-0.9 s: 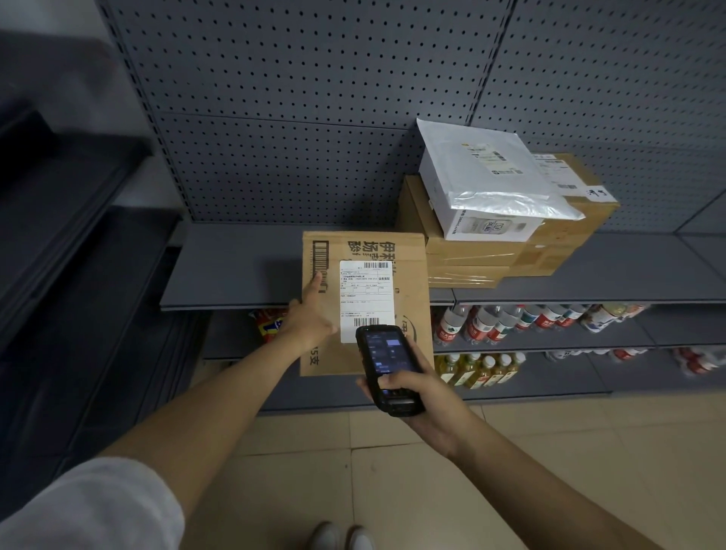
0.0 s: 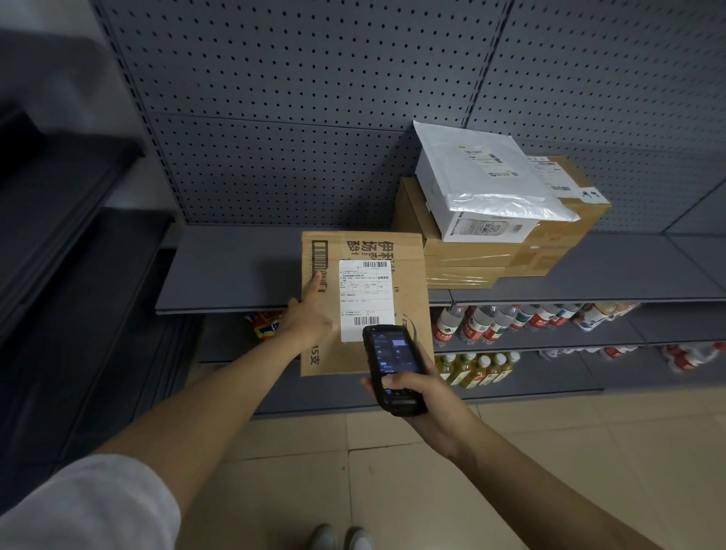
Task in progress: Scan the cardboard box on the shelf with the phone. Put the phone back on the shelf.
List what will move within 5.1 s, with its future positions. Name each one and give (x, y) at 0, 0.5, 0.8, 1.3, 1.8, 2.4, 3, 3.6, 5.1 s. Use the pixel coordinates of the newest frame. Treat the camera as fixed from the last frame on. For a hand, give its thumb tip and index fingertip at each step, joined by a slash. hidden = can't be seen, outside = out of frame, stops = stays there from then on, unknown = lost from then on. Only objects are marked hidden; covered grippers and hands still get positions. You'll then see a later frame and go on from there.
brown cardboard box with shipping label: (365, 302) (366, 296) (360, 294) (344, 267) (347, 251) (354, 255) (369, 258) (369, 258) hidden
black handheld scanner phone: (395, 369) (432, 303) (421, 278) (412, 228) (403, 209) (389, 208) (391, 136) (633, 128) outside
left hand: (329, 324)/(314, 270) (330, 306)/(314, 256) (328, 284)/(312, 244) (330, 249)/(308, 220) (335, 216)/(321, 194) (336, 217)/(318, 190) (345, 159)/(348, 131) (555, 114)/(562, 102) outside
right hand: (381, 389)/(384, 339) (415, 313)/(417, 286) (406, 292)/(409, 265) (401, 243)/(401, 226) (384, 222)/(402, 199) (374, 223)/(389, 198) (372, 151)/(389, 125) (599, 139)/(636, 112) outside

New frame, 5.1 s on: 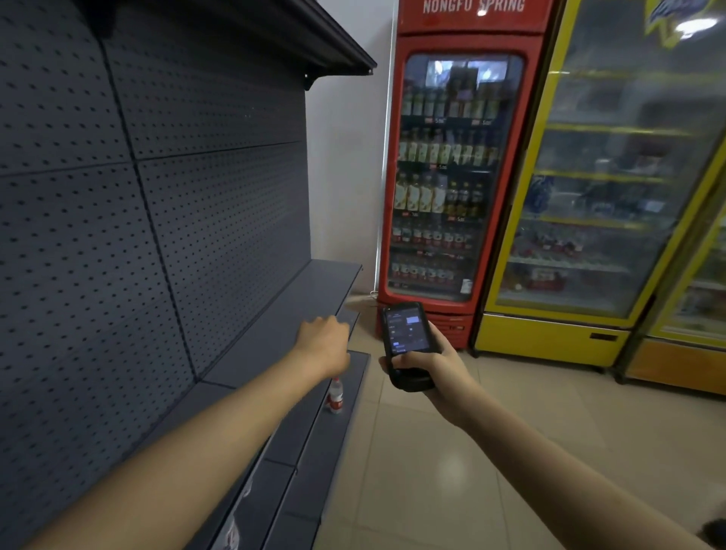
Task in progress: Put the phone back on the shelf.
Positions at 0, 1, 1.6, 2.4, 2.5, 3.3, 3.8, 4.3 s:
black handheld scanner phone: (410, 345) (419, 236) (418, 219) (366, 231) (362, 232) (341, 254) stops
left hand: (347, 349)/(339, 334) (376, 247)/(372, 243) (379, 232)/(374, 229) (342, 237)/(339, 240) (338, 238)/(333, 241) (332, 262)/(327, 267) (330, 261)/(324, 265) (335, 264)/(329, 269)
right hand: (392, 367)/(400, 324) (413, 245)/(414, 226) (416, 228)/(413, 211) (368, 231)/(360, 235) (363, 233)/(354, 236) (345, 255)/(335, 257) (344, 254)/(337, 258) (353, 258)/(352, 258)

